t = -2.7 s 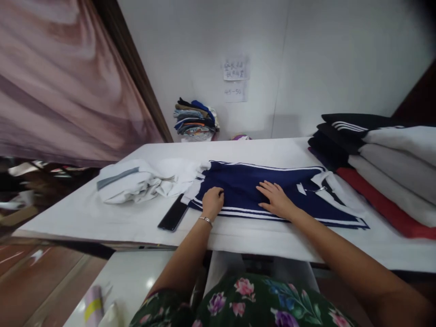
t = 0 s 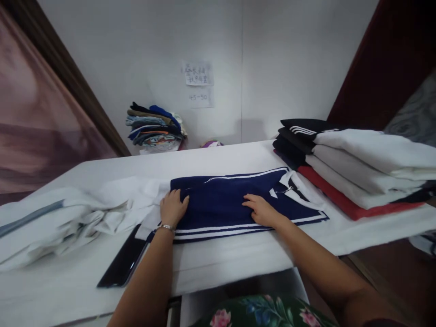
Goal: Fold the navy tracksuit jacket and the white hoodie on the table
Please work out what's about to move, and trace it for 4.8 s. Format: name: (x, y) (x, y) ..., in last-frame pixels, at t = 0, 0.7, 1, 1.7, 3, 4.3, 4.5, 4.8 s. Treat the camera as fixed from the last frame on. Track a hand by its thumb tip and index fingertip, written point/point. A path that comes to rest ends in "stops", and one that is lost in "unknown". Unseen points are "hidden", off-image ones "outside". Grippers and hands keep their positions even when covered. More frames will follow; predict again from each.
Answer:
left hand: (188, 196)/(182, 189) (186, 196)/(180, 191) (175, 180)/(173, 179) (181, 186)/(176, 181) (205, 237)/(204, 225) (194, 229)/(196, 218) (197, 217)/(197, 211) (204, 209)/(202, 203)
right hand: (255, 213)/(241, 205) (270, 181)/(271, 177) unknown

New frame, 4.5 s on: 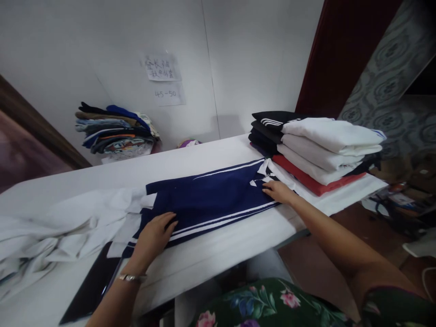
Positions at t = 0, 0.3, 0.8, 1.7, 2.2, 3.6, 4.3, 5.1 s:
left hand: (176, 221)/(177, 216) (183, 212)/(181, 206) (175, 210)/(169, 210) (147, 220)/(142, 220) (147, 222)/(139, 221) (147, 218)/(149, 216) (186, 210)/(186, 200) (186, 210)/(184, 200)
right hand: (263, 190)/(260, 188) (248, 189)/(250, 188) (247, 182)/(250, 183) (249, 185)/(250, 185) (249, 186)/(251, 186) (248, 184)/(250, 185) (252, 185)/(251, 182) (267, 184)/(267, 185)

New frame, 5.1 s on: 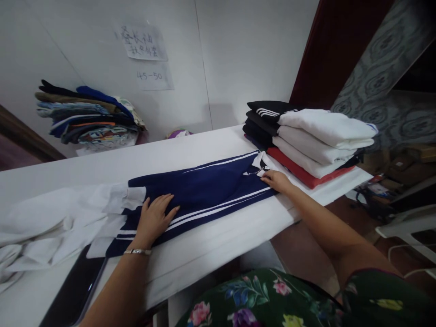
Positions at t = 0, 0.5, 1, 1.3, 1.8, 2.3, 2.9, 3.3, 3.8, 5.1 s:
navy tracksuit jacket with white stripes: (204, 190) (203, 189) (203, 188) (203, 189) (203, 188) (203, 189) (204, 190) (204, 190) (208, 189) (215, 193)
left hand: (177, 207)/(174, 197) (176, 207)/(174, 197) (176, 207)/(174, 198) (174, 206)/(171, 200) (174, 204)/(171, 200) (174, 202)/(171, 201) (174, 204)/(170, 200) (174, 204)/(171, 200) (178, 205)/(176, 200) (149, 179)/(142, 177)
right hand: (261, 179)/(262, 179) (249, 179)/(251, 179) (247, 172)/(244, 166) (249, 171)/(245, 171) (231, 170)/(232, 162) (245, 168)/(249, 160) (248, 169)/(249, 162) (271, 167)/(274, 165) (281, 166)/(280, 166) (220, 188)/(219, 178)

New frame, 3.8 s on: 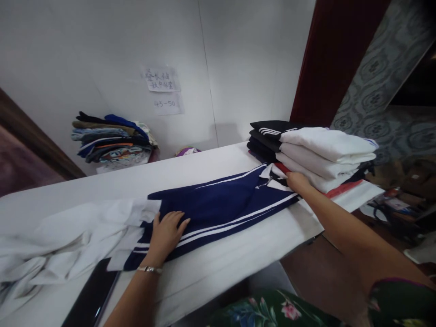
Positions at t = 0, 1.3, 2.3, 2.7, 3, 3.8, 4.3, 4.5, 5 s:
left hand: (188, 219)/(186, 215) (162, 194)/(156, 192) (159, 200)/(161, 197) (174, 186)/(172, 183) (173, 203)/(170, 205) (187, 205)/(185, 195) (175, 210)/(173, 203) (141, 231)/(137, 225) (137, 257)/(121, 255)
right hand: (287, 180)/(286, 180) (227, 203)/(226, 192) (227, 203)/(225, 193) (227, 203)/(225, 192) (227, 203)/(225, 192) (227, 203)/(226, 192) (227, 203)/(226, 193) (228, 203)/(227, 192) (214, 223)/(208, 209)

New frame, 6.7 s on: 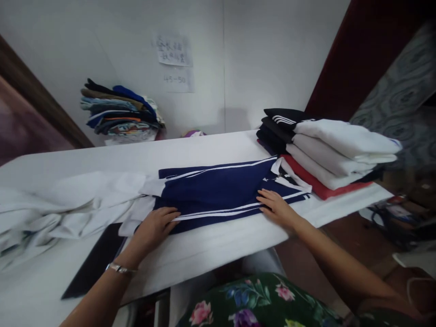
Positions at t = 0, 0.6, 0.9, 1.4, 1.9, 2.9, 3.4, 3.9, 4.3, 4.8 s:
left hand: (179, 219)/(183, 215) (161, 218)/(176, 207) (159, 226)/(175, 209) (166, 178)/(163, 179) (166, 181)/(165, 179) (193, 190)/(188, 180) (194, 190)/(188, 180) (197, 190)/(192, 181) (162, 183)/(154, 180) (161, 189)/(152, 197)
right hand: (262, 208)/(255, 200) (281, 200)/(270, 195) (280, 205)/(270, 197) (243, 199)/(238, 188) (239, 201)/(234, 190) (249, 165)/(253, 158) (259, 165)/(265, 162) (237, 181)/(237, 172) (232, 191)/(231, 180) (231, 191)/(231, 181)

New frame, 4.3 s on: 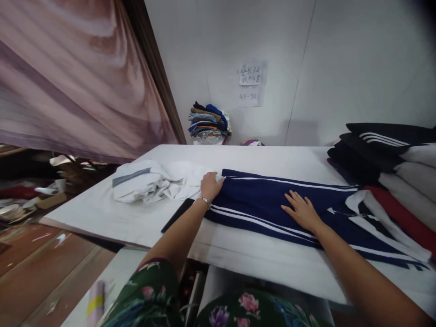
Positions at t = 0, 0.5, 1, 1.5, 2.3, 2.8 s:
navy tracksuit jacket with white stripes: (276, 204) (274, 206) (272, 204) (252, 203) stops
left hand: (224, 178)/(219, 174) (222, 183)/(214, 187) (220, 179)/(215, 175) unknown
right hand: (283, 206)/(285, 195) (282, 206)/(284, 195) (282, 205)/(283, 195) (267, 207)/(267, 197) (294, 188)/(300, 181) (306, 200)/(314, 191)

